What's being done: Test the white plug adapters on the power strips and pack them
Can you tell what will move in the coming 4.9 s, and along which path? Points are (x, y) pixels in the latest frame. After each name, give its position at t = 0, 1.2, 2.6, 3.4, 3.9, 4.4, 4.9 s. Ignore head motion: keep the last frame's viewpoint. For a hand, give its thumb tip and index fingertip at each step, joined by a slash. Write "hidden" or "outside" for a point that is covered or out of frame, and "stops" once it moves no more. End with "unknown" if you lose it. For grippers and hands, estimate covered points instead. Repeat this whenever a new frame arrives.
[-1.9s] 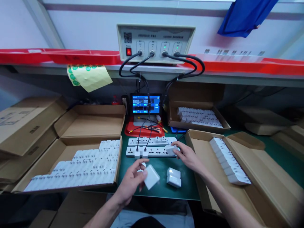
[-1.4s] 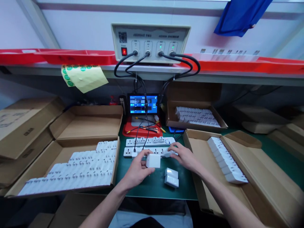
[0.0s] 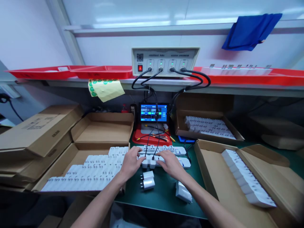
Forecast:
white plug adapter: (145, 163) (145, 163) (145, 160) (143, 160) (81, 155) hidden hidden
white plug adapter: (152, 163) hidden (151, 159) (151, 161) (84, 158) hidden hidden
white plug adapter: (182, 187) (182, 187) (182, 187) (182, 187) (182, 187) (185, 183) (171, 168)
black test cable: (148, 142) (163, 141) (168, 143) stops
black test cable: (158, 142) (178, 142) stops
left hand: (145, 157)/(144, 155) (169, 158)/(169, 161) (148, 169)/(151, 153) (146, 158)/(150, 153) (85, 154)/(86, 153) unknown
right hand: (158, 163)/(156, 159) (177, 160)/(177, 164) (157, 167)/(150, 155) (158, 168)/(150, 159) (184, 183)/(178, 175) (183, 183)/(182, 182) (175, 170)/(171, 160)

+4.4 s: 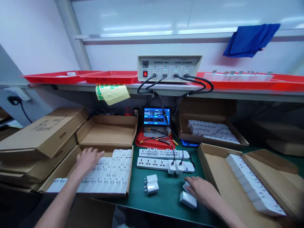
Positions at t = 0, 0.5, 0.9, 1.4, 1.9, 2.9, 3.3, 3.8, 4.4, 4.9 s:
white plug adapter: (152, 179) (152, 179) (145, 172) (135, 158) (147, 163) stops
white plug adapter: (189, 188) (174, 171) (160, 165) (157, 165) stops
right hand: (187, 188)/(185, 187) (179, 174)/(174, 163) (162, 168)/(160, 161) (157, 173)/(159, 160) (157, 172)/(156, 160) (180, 164)/(181, 167) (178, 164)/(179, 168) (178, 165)/(177, 167) (181, 160)/(181, 162) (183, 161)/(182, 161)

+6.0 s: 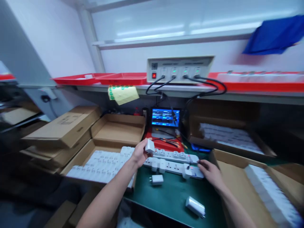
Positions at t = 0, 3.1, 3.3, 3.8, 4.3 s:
black test cable: (191, 156) (190, 156) (188, 155) (197, 153) (196, 151)
left hand: (149, 141)/(152, 142) (209, 201)/(198, 198) (185, 175)/(181, 176) (189, 171)/(189, 171) (190, 169)/(189, 170)
right hand: (199, 167)/(197, 165) (199, 168)/(199, 166) (197, 167)/(195, 166) (195, 166)/(194, 166) (192, 165)/(196, 168)

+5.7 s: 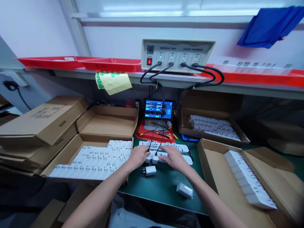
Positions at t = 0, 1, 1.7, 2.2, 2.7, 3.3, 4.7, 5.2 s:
white plug adapter: (151, 170) (151, 170) (153, 168) (164, 167) (171, 157) (169, 159) hidden hidden
white plug adapter: (185, 190) hidden (183, 159) (179, 160) (177, 158) (178, 159) hidden hidden
left hand: (149, 154)/(148, 156) (107, 139)/(108, 137) (149, 170)/(148, 169) (161, 162)/(161, 156) (171, 158)/(174, 162) (166, 165)/(173, 154) (147, 155)/(149, 155) (151, 149)/(151, 154)

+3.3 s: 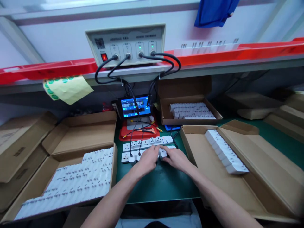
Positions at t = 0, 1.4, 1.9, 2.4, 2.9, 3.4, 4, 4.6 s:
white plug adapter: (132, 159) (132, 159) (132, 159) (132, 159) (132, 159) (132, 159) (132, 158) (122, 162)
white plug adapter: (140, 159) (140, 159) (140, 159) hidden hidden hidden (139, 157) (131, 162)
black test cable: (131, 139) (132, 138) (132, 138) (150, 137) (152, 136) stops
black test cable: (142, 137) (143, 137) (147, 135) (164, 134) (162, 134) (162, 135) stops
left hand: (155, 161)/(160, 148) (134, 156)/(135, 156) (135, 150)/(136, 155) (157, 149)/(158, 153) (156, 150)/(157, 153) (157, 152)/(158, 153) (136, 166)/(138, 154) (131, 157)/(135, 149)
right hand: (164, 160)/(160, 147) (145, 154)/(144, 155) (144, 152)/(144, 152) (166, 150)/(166, 153) (165, 151)/(166, 154) (165, 151)/(166, 154) (149, 163)/(141, 152) (141, 166)/(132, 157)

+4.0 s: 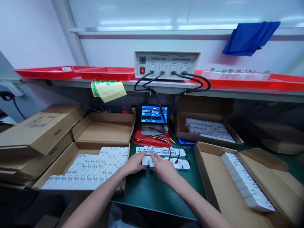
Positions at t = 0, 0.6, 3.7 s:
left hand: (144, 171)/(147, 159) (146, 159)/(149, 153) (166, 214)/(171, 196)
right hand: (157, 171)/(151, 158) (152, 171)/(145, 160) (175, 201)/(188, 175)

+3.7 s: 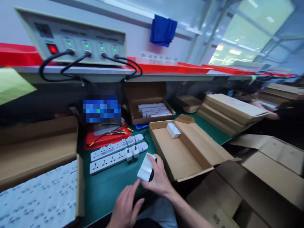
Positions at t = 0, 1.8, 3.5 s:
stack of white plug adapters: (147, 167) (126, 183) hidden
left hand: (137, 201)/(138, 182) (130, 187)/(121, 170) unknown
right hand: (144, 182)/(149, 155) (173, 142)/(168, 129) unknown

